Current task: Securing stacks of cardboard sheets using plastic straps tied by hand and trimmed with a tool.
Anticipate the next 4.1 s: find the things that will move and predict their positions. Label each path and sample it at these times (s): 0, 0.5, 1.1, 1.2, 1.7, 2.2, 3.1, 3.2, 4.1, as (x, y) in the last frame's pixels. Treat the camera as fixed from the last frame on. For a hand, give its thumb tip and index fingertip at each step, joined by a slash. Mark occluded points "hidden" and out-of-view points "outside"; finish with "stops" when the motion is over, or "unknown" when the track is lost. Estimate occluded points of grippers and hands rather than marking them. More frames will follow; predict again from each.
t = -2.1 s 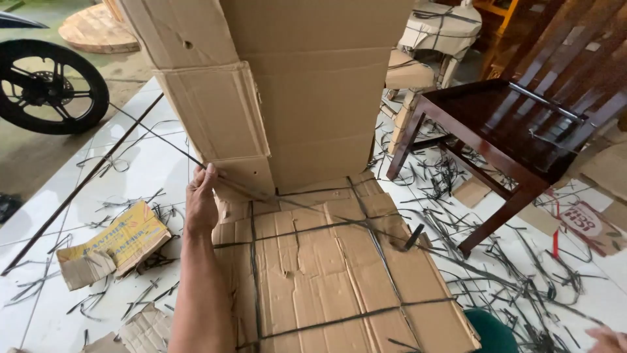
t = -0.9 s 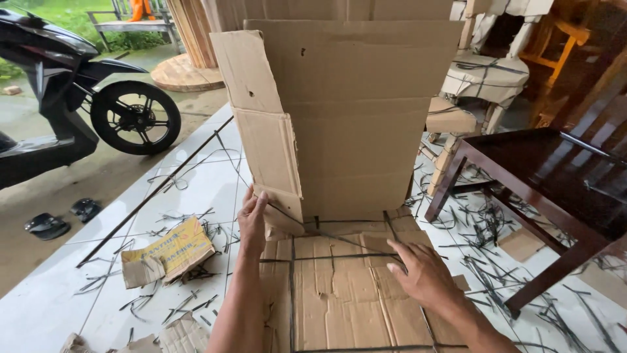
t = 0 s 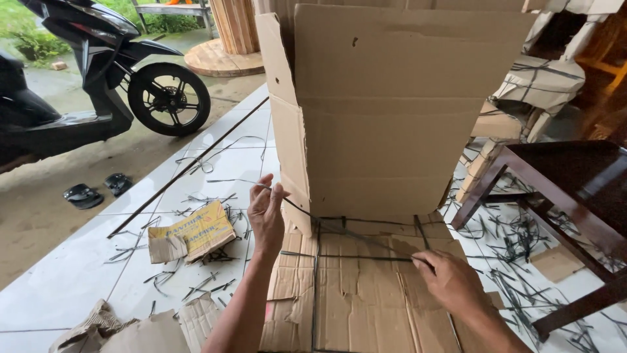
black plastic strap: (343, 231) (333, 194) (345, 114) (355, 83) outside outside (456, 184) (452, 191) (414, 190)
left hand: (277, 185)/(289, 196) (236, 155)/(252, 166) (128, 33)/(155, 46) outside/(139, 2) outside outside (264, 212)/(269, 219) (277, 226)/(288, 232) (340, 189)/(353, 208)
right hand: (415, 262)/(414, 258) (440, 221)/(436, 234) (601, 175)/(605, 195) outside outside outside (449, 192)/(438, 204) (438, 196)/(431, 204) (384, 214)/(376, 225)

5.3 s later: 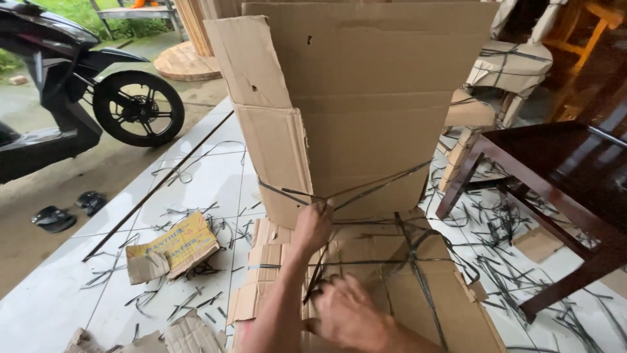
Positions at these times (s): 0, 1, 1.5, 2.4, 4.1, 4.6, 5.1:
black plastic strap: (362, 192) (385, 178) (385, 179) (356, 172) (335, 188) (348, 186) (322, 198)
cardboard-wrapped chair: (348, 191) (348, 191) (348, 191) (348, 191) (347, 192) (345, 189) (323, 190)
left hand: (331, 203)/(328, 221) (331, 218)/(332, 212) (335, 209)/(328, 191) (308, 188)/(307, 195) unknown
right hand: (308, 308)/(314, 301) (345, 192)/(337, 200) (343, 204)/(351, 213) (346, 182)/(352, 201) (375, 183)/(386, 202) (367, 186)/(379, 203) (334, 204)/(339, 228)

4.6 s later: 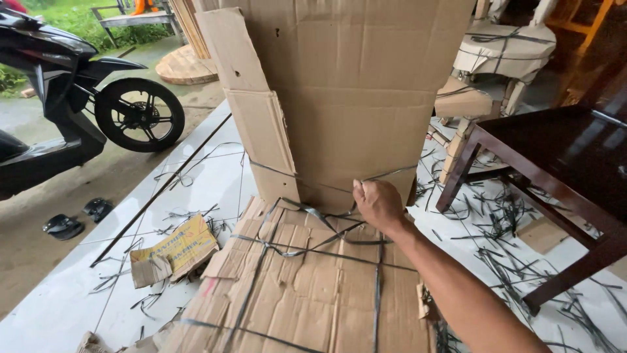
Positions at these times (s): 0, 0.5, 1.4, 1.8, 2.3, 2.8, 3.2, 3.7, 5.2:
black plastic strap: (333, 187) (305, 202) (356, 202) (303, 203) (339, 209) (326, 196) (344, 200) (341, 203) (344, 205)
cardboard-wrapped chair: (328, 191) (305, 194) stops
right hand: (352, 187)/(365, 204) (317, 207)/(323, 232) (323, 205)/(328, 226) (319, 209)/(325, 231) (321, 212)/(325, 241) (392, 241)/(385, 254) (390, 273)/(379, 286) (406, 242)/(400, 258) (401, 236)/(384, 212)

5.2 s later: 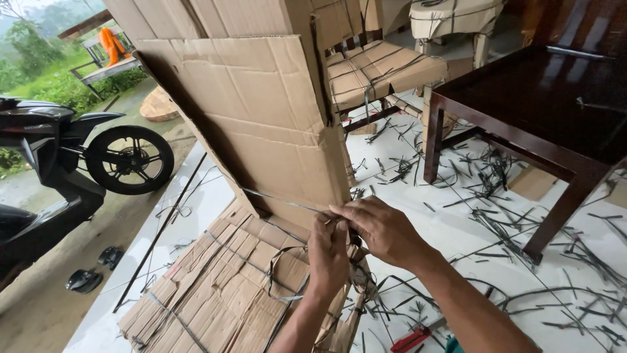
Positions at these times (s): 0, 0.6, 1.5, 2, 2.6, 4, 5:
black plastic strap: (299, 206) (302, 207) (306, 206) (311, 207) (300, 195) (309, 195) (309, 194)
left hand: (343, 223)/(342, 218) (342, 222)/(340, 224) (354, 221)/(351, 235) (329, 220)/(328, 227) (325, 198)/(335, 214) (362, 223)/(362, 209) (356, 215)/(355, 233)
right hand: (360, 223)/(336, 205) (354, 219)/(354, 220) (381, 202)/(378, 214) (390, 175)/(390, 182) (351, 150)/(362, 165) (372, 204)/(369, 221) (355, 203)/(354, 213)

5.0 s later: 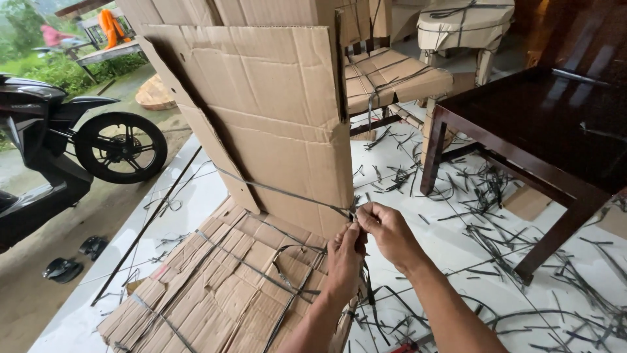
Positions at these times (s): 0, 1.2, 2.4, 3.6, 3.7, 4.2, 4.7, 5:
black plastic strap: (309, 199) (309, 200) (309, 203) (345, 263) stops
red-handled utility knife: (405, 349) (405, 349) (405, 349) (405, 349) (405, 349) (405, 349) (405, 349) outside
left hand: (357, 225)/(355, 243) (355, 230)/(358, 237) (318, 216)/(328, 233) (323, 315)/(313, 285) (323, 314)/(320, 288) (332, 317)/(325, 294) (327, 323)/(324, 303) (331, 318)/(329, 300)
right hand: (357, 212)/(355, 222) (381, 196)/(382, 203) (372, 170)/(378, 178) outside outside outside (446, 328)/(447, 332) (399, 345)/(399, 339)

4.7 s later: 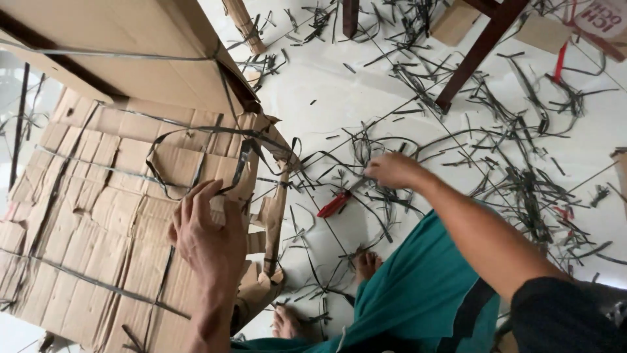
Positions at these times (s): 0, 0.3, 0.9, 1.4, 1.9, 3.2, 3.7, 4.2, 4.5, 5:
black plastic strap: (240, 137) (240, 137) (240, 137) (240, 137) (211, 54) (200, 129) (240, 123) (235, 138) (310, 145) (310, 126)
red-handled utility knife: (338, 201) (328, 213) (336, 215) (348, 218) (358, 182) (341, 135) (343, 177) (346, 244) (349, 307) (349, 307)
left hand: (231, 205)/(222, 185) (233, 199)/(228, 180) (237, 197)/(233, 182) (184, 123)/(216, 127) (248, 60)/(262, 72) (256, 124)/(265, 124) (321, 138)/(323, 136) (311, 133)/(316, 145) (229, 109)/(249, 116) (82, 124)/(106, 125)
right hand: (369, 171)/(370, 174) (332, 197)/(333, 190) (350, 207)/(351, 209) (365, 222)/(353, 220) (357, 188)/(352, 183) (341, 137)/(338, 146) unknown

